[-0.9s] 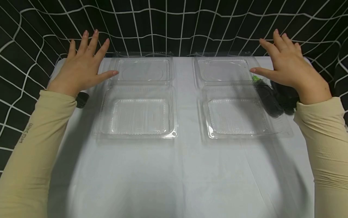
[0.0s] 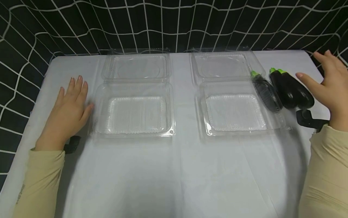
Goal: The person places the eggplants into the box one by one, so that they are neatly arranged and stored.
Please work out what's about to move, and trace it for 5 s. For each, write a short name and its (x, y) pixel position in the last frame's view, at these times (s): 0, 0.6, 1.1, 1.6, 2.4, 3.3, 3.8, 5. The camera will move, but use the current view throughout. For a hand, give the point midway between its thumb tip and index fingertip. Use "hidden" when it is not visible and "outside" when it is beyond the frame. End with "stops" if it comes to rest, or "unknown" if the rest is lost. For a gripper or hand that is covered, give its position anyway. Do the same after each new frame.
dark purple eggplant with green stem: (299, 91) (299, 91) (295, 87) (297, 87) (301, 83) (309, 72) (307, 66) (282, 65)
left hand: (105, 95) (109, 102) unknown
right hand: (306, 67) (309, 86) (300, 91) (298, 94) (304, 91) (315, 83) (316, 79) (295, 74)

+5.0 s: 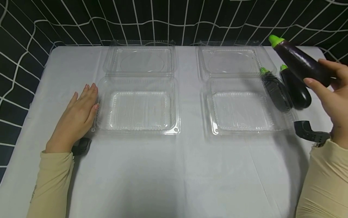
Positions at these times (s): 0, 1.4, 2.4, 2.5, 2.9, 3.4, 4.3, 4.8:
dark purple eggplant with green stem: (300, 62) (252, 78) (224, 85) (216, 87) (191, 96) (162, 110) (144, 121) (144, 122)
right hand: (310, 72) (264, 86) (239, 91) (233, 93) (209, 100) (184, 110) (163, 120) (161, 120)

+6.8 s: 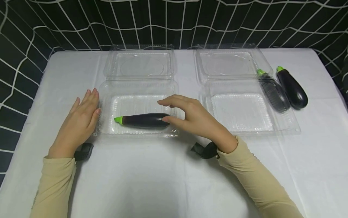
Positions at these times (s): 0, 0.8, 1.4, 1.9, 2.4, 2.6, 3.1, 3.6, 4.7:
right hand: (171, 112) (204, 101) (220, 97) (231, 94) (246, 88) (256, 85) (280, 78) (297, 76) (314, 86)

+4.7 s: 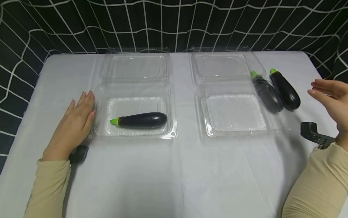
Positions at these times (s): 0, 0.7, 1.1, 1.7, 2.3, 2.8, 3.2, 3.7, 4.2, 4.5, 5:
dark purple eggplant with green stem: (285, 90) (285, 90) (285, 90) (285, 90) (291, 86) (302, 77) (306, 70) (307, 66) (301, 64) (291, 63) (278, 65)
right hand: (306, 87) (298, 95) (291, 97) (289, 98) (295, 96) (305, 90) (310, 87) (311, 80) (305, 79) (299, 79) (288, 79)

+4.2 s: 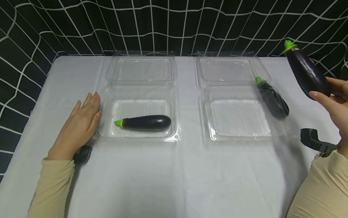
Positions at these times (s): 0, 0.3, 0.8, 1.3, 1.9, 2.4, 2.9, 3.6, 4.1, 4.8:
dark purple eggplant with green stem: (307, 71) (297, 70) (284, 71) (275, 72) (270, 73) (263, 73) (251, 78) (238, 83) (226, 86) (197, 90)
right hand: (312, 86) (305, 86) (294, 86) (287, 87) (282, 87) (276, 88) (265, 91) (253, 95) (241, 97) (217, 98)

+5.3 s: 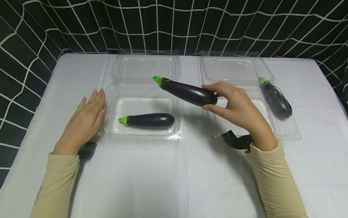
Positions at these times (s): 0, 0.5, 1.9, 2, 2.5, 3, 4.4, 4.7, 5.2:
dark purple eggplant with green stem: (186, 93) (166, 96) (145, 102) (145, 103) (150, 106) (151, 107) (149, 104) stops
right hand: (208, 99) (190, 100) (169, 104) (169, 104) (172, 104) (172, 105) (174, 103) (176, 102) (178, 95)

